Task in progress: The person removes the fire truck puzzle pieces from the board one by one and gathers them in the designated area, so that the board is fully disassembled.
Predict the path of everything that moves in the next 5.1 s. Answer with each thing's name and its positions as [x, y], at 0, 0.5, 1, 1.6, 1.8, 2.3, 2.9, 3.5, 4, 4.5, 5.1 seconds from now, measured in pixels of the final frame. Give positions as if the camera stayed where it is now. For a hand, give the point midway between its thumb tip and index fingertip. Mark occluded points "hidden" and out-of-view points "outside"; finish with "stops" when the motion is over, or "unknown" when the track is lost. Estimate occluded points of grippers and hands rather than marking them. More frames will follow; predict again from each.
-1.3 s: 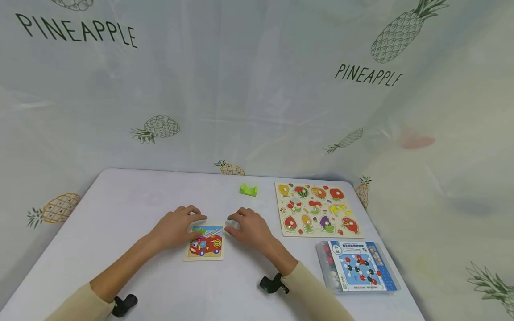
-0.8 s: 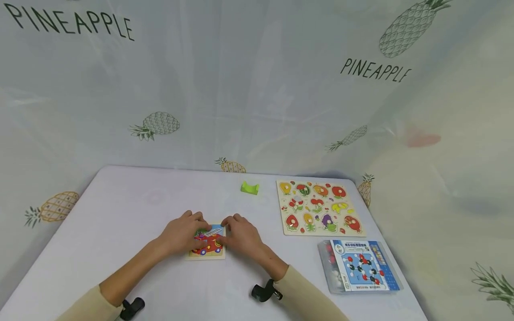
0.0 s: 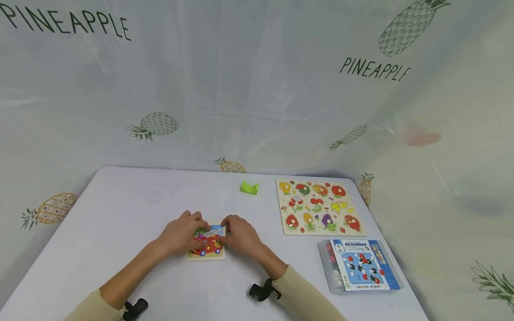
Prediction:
blue corner puzzle piece with ladder and red tab: [218, 230] [217, 230] [217, 230] [232, 225] [244, 225] [258, 227] stops
right hand: [219, 236] [218, 236] [218, 232] [234, 224] [247, 224] [261, 227] [260, 228] [259, 227] [245, 228] [214, 238] [212, 239]

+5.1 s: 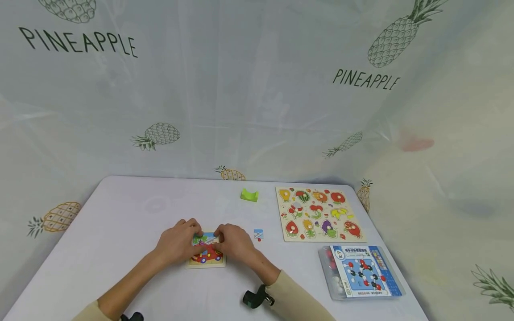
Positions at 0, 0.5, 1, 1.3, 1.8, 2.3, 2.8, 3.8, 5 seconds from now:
blue and green edge puzzle piece with ladder: [208, 237] [208, 237] [208, 237] [206, 237] [206, 238] [221, 234] [240, 233] [244, 234] [245, 235]
right hand: [213, 245] [213, 244] [212, 244] [211, 241] [209, 238] [224, 233] [244, 233] stops

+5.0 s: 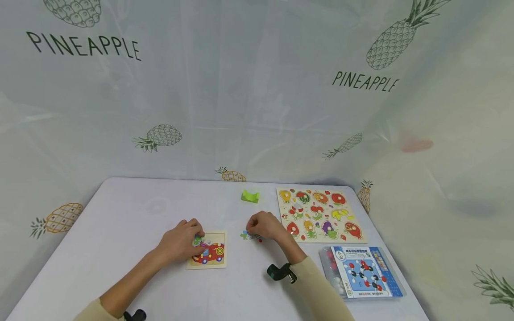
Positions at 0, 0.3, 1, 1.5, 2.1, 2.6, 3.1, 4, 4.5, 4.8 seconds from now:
blue corner puzzle piece with green tree: [197, 241] [197, 241] [197, 241] [197, 241] [197, 241] [198, 238] [198, 238] [199, 238] [217, 229] [226, 229]
right hand: [248, 234] [248, 235] [236, 234] [207, 247] [202, 247] [202, 246] [202, 239] [202, 238] [219, 228] [228, 228]

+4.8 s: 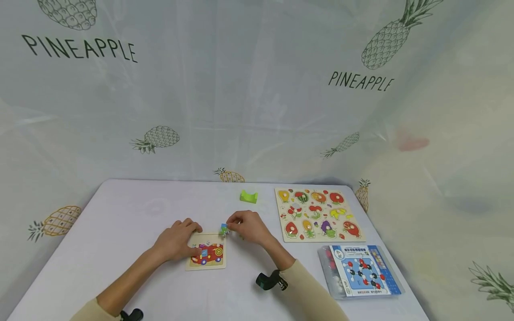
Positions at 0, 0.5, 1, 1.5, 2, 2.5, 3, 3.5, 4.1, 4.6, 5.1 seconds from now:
blue corner puzzle piece with green tree: [224, 229] [233, 235] [233, 236] [232, 236] [235, 237] [234, 237] [233, 237] [234, 236] [234, 236] [233, 236] hidden
right hand: [227, 228] [235, 234] [235, 235] [235, 235] [236, 236] [235, 235] [234, 235] [234, 234] [235, 234] [234, 235] [220, 248]

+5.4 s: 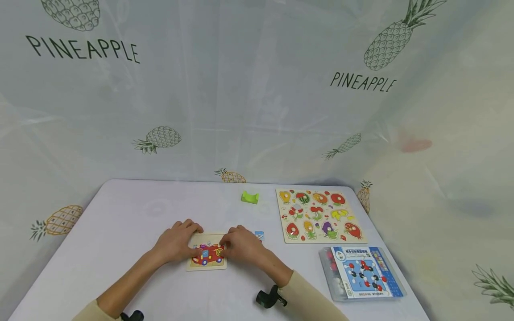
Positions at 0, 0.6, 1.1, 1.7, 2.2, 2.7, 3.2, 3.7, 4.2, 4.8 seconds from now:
red puzzle piece with yellow hose reel: [218, 251] [218, 250] [218, 251] [217, 251] [217, 251] [218, 252] [218, 251] [223, 249] [244, 245] [259, 249]
right hand: [219, 254] [219, 254] [219, 254] [219, 252] [220, 252] [222, 251] [223, 251] [228, 249] [249, 246] [263, 249]

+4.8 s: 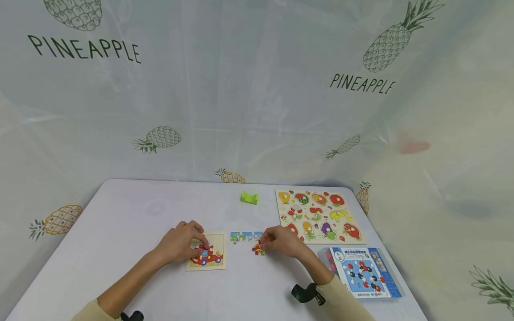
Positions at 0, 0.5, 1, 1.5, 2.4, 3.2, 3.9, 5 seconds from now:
right hand: [263, 249] [264, 249] [263, 250] [263, 249] [263, 252] [263, 252] [256, 249] [207, 253]

